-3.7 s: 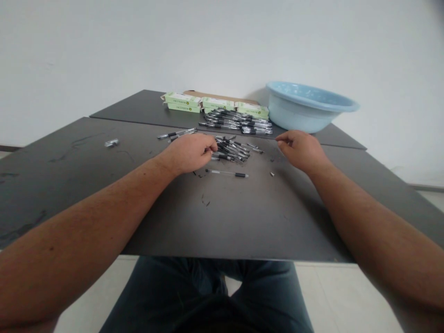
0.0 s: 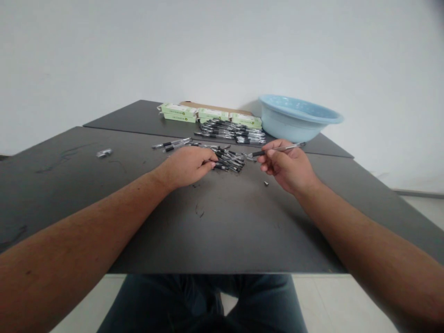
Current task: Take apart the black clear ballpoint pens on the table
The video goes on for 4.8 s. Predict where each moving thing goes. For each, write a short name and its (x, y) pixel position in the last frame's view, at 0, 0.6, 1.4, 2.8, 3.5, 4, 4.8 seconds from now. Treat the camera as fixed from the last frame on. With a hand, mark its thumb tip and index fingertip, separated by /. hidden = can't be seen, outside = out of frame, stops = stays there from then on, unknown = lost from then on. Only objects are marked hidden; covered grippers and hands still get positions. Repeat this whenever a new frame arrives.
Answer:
clear pen with black grip: (276, 150) (276, 150) (275, 151) (252, 167) (251, 170) (246, 172) (246, 172)
thin pen ink refill: (214, 163) (215, 163) (215, 163) (227, 166) hidden hidden hidden
left hand: (214, 164)/(215, 162) (214, 165)/(215, 162) (214, 164)/(216, 162) (226, 170)/(231, 160) (229, 175)/(232, 153) (224, 169)/(224, 169) (223, 170)/(223, 171)
right hand: (264, 153)/(265, 149) (264, 152)/(264, 150) (263, 153)/(264, 150) (257, 161)/(247, 162) (254, 177)/(248, 175) (253, 178)/(246, 176) (249, 175)/(246, 171)

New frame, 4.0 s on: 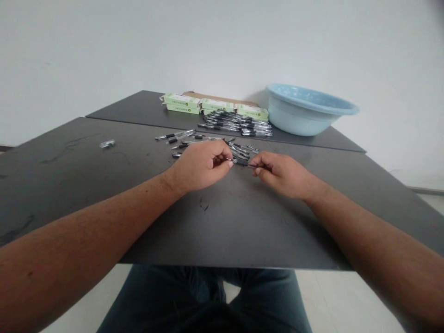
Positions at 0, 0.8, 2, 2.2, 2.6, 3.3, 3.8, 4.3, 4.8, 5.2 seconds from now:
clear pen with black grip: (253, 166) (253, 166) (250, 170) (251, 169) (251, 168) (283, 132) (274, 141) (268, 144) stops
left hand: (229, 162)/(229, 162) (228, 163)/(228, 164) (229, 167)/(229, 168) (229, 167)/(229, 168) (230, 165)/(229, 165) (205, 138)/(206, 133) (206, 147)/(210, 138) (222, 164)/(224, 151) (219, 163)/(220, 153) (218, 166)/(221, 155)
right hand: (259, 172)/(252, 170) (255, 169)/(251, 165) (253, 171)/(251, 173) (254, 170)/(253, 172) (252, 170)/(252, 170) (282, 130)/(278, 138) (274, 139)/(268, 146) (269, 144)/(264, 150) stops

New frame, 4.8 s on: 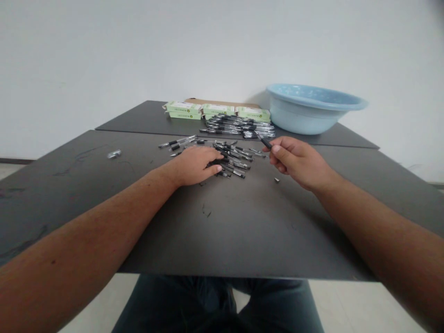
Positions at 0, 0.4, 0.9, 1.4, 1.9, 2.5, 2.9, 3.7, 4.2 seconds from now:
clear pen with black grip: (271, 146) (270, 147) (270, 147) (269, 150) (269, 151) (269, 151) (269, 151) (244, 145) (240, 146)
loose pile of black clear pens: (222, 158) (222, 158) (220, 160) (218, 160) (217, 161) (211, 155) stops
left hand: (221, 168)/(222, 158) (220, 170)/(223, 159) (216, 162)/(217, 148) (214, 164)/(212, 150) (197, 157)/(202, 152) (191, 155)/(196, 157) (191, 153)/(193, 157) (199, 153)/(208, 150) (198, 153)/(208, 150)
right hand: (271, 147)/(267, 153) (271, 147)/(267, 153) (270, 147)/(267, 154) (269, 150)/(269, 158) (268, 150)/(268, 158) (268, 151)/(268, 158) (267, 151)/(267, 159) (241, 151)/(239, 152) (239, 151)/(237, 152)

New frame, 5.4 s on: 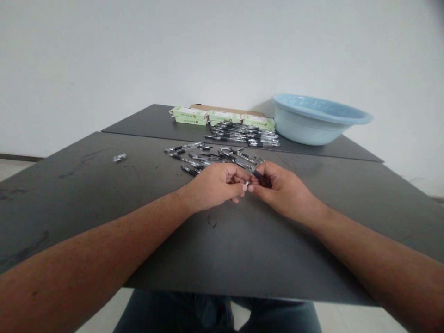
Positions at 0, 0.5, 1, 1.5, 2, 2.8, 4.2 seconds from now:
small silver pen tip: (246, 185) (235, 165) (236, 166) (239, 169) (244, 173) (242, 176) (243, 177)
left hand: (249, 189)/(252, 184) (241, 169)/(237, 166) (239, 166)/(235, 163) (242, 170)/(238, 166) (244, 177)/(242, 173) (242, 177)/(241, 174) (242, 180)/(243, 176)
right hand: (252, 187)/(259, 185) (262, 173)/(259, 175) (262, 173)/(258, 172) (260, 177)/(255, 177) (258, 180)/(252, 179) (258, 180)/(254, 182) (257, 184)/(257, 182)

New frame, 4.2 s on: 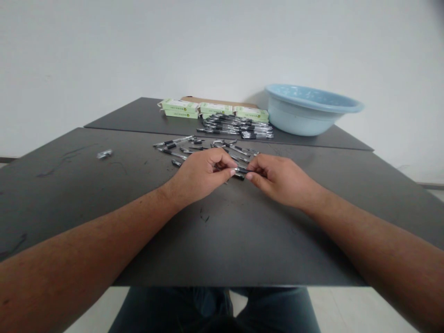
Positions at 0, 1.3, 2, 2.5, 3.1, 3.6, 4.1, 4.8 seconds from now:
clear pen with black grip: (247, 172) (248, 169) (246, 171) (245, 171) (262, 152) (266, 147) (261, 153) (269, 150)
small silver pen tip: (235, 170) (234, 168) (233, 168) (233, 169) (249, 146) (255, 143) (251, 150) (259, 145)
left hand: (234, 173)/(235, 169) (232, 170)/(232, 167) (231, 170)/(231, 167) (232, 171)/(232, 168) (232, 168)/(231, 149) (225, 167)/(230, 148) (225, 169)/(231, 150) (225, 169)/(231, 152)
right hand: (249, 176)/(249, 175) (250, 174)/(247, 173) (249, 175)/(246, 174) (248, 176)/(245, 174) (261, 159)/(258, 158) (267, 154)/(257, 146) (261, 157)/(251, 153) (266, 154)/(265, 158)

